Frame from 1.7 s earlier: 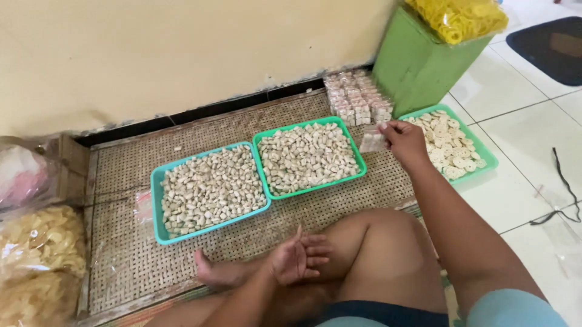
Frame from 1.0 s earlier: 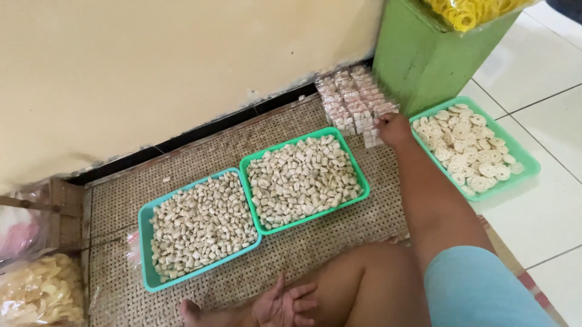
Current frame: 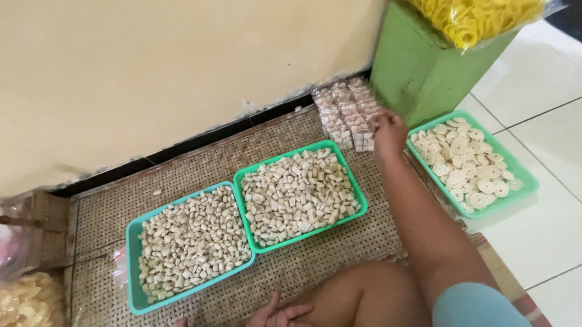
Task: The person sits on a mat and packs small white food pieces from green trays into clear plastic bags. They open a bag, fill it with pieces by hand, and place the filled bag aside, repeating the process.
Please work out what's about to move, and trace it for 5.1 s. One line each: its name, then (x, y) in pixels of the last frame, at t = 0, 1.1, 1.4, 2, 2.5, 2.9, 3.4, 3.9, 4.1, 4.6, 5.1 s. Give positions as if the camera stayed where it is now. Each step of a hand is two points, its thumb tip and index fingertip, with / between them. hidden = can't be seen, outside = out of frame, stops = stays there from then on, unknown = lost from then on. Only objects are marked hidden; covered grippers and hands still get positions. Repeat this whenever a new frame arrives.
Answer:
small clear zip bag: (119, 267) (119, 267) (119, 267) (119, 267) (127, 263) (126, 265) (91, 285) (166, 281) (207, 264) (219, 260) (218, 275)
left hand: (279, 291)/(313, 308) (120, 283)/(125, 284) (124, 286)/(122, 283) (130, 271)/(122, 279) (127, 275)/(130, 273) (111, 274)/(119, 274) (85, 290)/(94, 284) (151, 276)/(164, 265) (196, 260)/(205, 252) (219, 251)/(222, 244) (213, 265)/(218, 259)
right hand: (379, 113)/(375, 113) (284, 280)/(278, 278) (286, 278)/(280, 274) (293, 274)/(288, 270) (293, 275)/(286, 271) (291, 277)/(286, 272) (286, 282)/(281, 278) (230, 258)/(228, 248) (220, 272)/(223, 270) (237, 263)/(237, 266) (231, 280)/(233, 279)

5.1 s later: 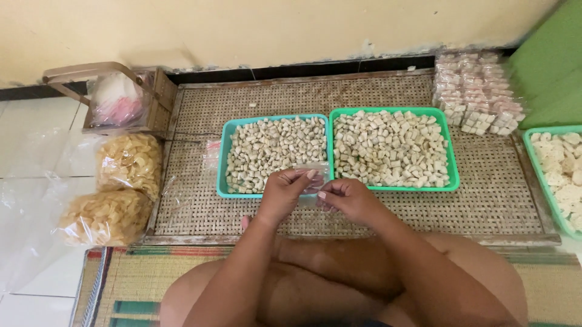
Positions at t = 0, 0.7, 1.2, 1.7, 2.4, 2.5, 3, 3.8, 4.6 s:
small clear zip bag: (314, 184) (323, 196) (329, 195) (321, 209) (336, 190) (335, 192) (313, 188) (342, 195) (327, 190)
left hand: (315, 173)/(318, 171) (323, 193)/(322, 188) (331, 191)/(335, 190) (322, 195)/(316, 197) (323, 201)/(316, 178) (323, 206)/(319, 184) (309, 206)/(292, 169) (345, 210)/(341, 185) (343, 203)/(330, 185)
right hand: (319, 194)/(318, 196) (337, 195)/(322, 188) (338, 198)/(328, 192) (351, 213)/(325, 191) (372, 211)/(347, 177) (370, 214)/(346, 181) (349, 203)/(327, 175) (362, 212)/(341, 184) (409, 126)/(406, 123)

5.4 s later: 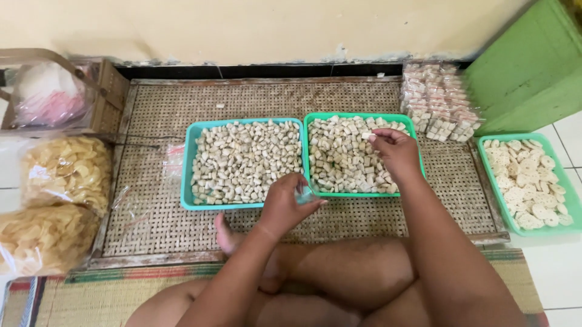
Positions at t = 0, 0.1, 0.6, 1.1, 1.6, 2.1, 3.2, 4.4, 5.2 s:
small clear zip bag: (305, 193) (303, 193) (305, 202) (306, 193) (311, 203) (309, 208) (299, 182) (290, 170) (305, 181)
small white food piece: (367, 136) (365, 137) (310, 201) (314, 198) (307, 210) (296, 218) hidden hidden hidden
small white food piece: hidden hidden hidden hidden hidden hidden hidden (339, 160) (316, 178)
left hand: (322, 207)/(305, 188) (321, 208)/(304, 189) (318, 214)/(305, 194) (305, 199)/(297, 183) (310, 197)/(308, 199) (309, 194)/(309, 198) (294, 191)/(294, 183) (287, 185)/(285, 173) (301, 195)/(299, 181)
right hand: (371, 141)/(373, 133) (369, 143)/(370, 134) (312, 204)/(314, 196) (318, 201)/(317, 196) (319, 209)/(315, 203) (315, 216)/(306, 216) (372, 160)/(370, 154) (344, 162)/(343, 152) (321, 184)/(322, 172)

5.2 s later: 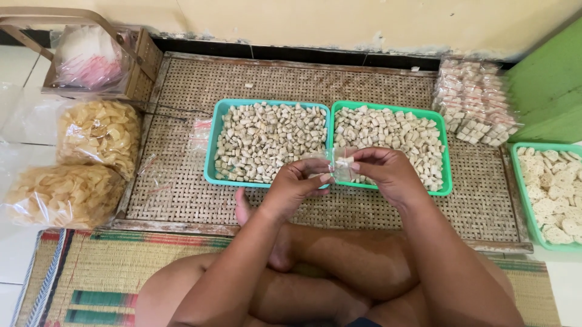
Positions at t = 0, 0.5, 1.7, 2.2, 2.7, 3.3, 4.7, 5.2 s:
small clear zip bag: (333, 164) (326, 170) (325, 174) (325, 181) (326, 177) (324, 180) (318, 164) (314, 161)
small white food piece: (345, 162) (329, 165) (320, 172) (314, 173) (310, 167) (312, 169) (299, 157) (296, 155)
left hand: (328, 177)/(327, 164) (326, 171)/(325, 166) (326, 180)/(326, 163) (327, 172)/(335, 172) (319, 167)/(322, 171) (321, 170)/(322, 175) (305, 154)/(309, 159) (302, 152)/(307, 156)
right hand: (350, 168)/(352, 157) (337, 172)/(341, 165) (334, 176)/(333, 170) (328, 177)/(327, 172) (334, 177)/(327, 176) (334, 181)/(331, 191) (384, 180)/(388, 177) (366, 160)/(367, 149)

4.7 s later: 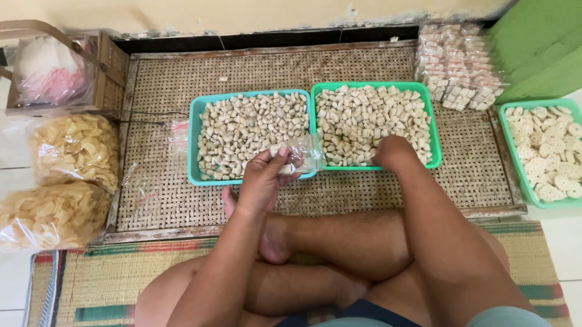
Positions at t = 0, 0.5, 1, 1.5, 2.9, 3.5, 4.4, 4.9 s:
small clear zip bag: (299, 154) (294, 152) (303, 158) (307, 163) (305, 164) (302, 167) (308, 169) (310, 168)
small white food piece: (278, 150) (275, 148) (281, 150) (291, 154) hidden hidden hidden hidden
small white food piece: hidden (343, 140) (328, 153) (316, 164) (303, 172) (300, 173) hidden hidden
left hand: (284, 146)/(289, 150) (280, 144)/(287, 148) (290, 147)/(295, 148) (299, 152)/(303, 153) (301, 152)/(306, 157) (296, 149)/(302, 155) (296, 153)/(302, 160) (303, 165)/(304, 158)
right hand: (373, 160)/(378, 157) (348, 144)/(348, 133) (333, 158)/(334, 147) (321, 166)/(319, 156) (316, 162)/(316, 161) (310, 168)/(311, 162) (323, 175)/(320, 182) (324, 172)/(313, 176)

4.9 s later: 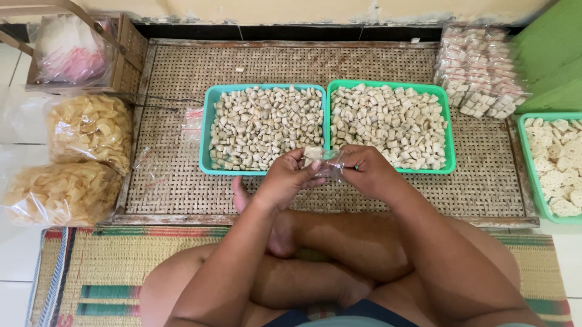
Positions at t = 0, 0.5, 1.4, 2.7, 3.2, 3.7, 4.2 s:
small clear zip bag: (325, 163) (323, 164) (323, 162) (321, 156) (321, 156) (316, 151) (321, 155)
left hand: (318, 159)/(318, 153) (316, 160)/(314, 150) (310, 150)/(318, 149) (306, 148)/(314, 146) (307, 149)/(315, 145) (303, 145)/(310, 139) (313, 150)/(317, 143)
right hand: (339, 168)/(327, 171) (334, 167)/(323, 164) (335, 164)/(327, 165) (425, 152)/(435, 162) (415, 159)/(423, 165) (357, 150)/(356, 142) (345, 157)/(346, 147)

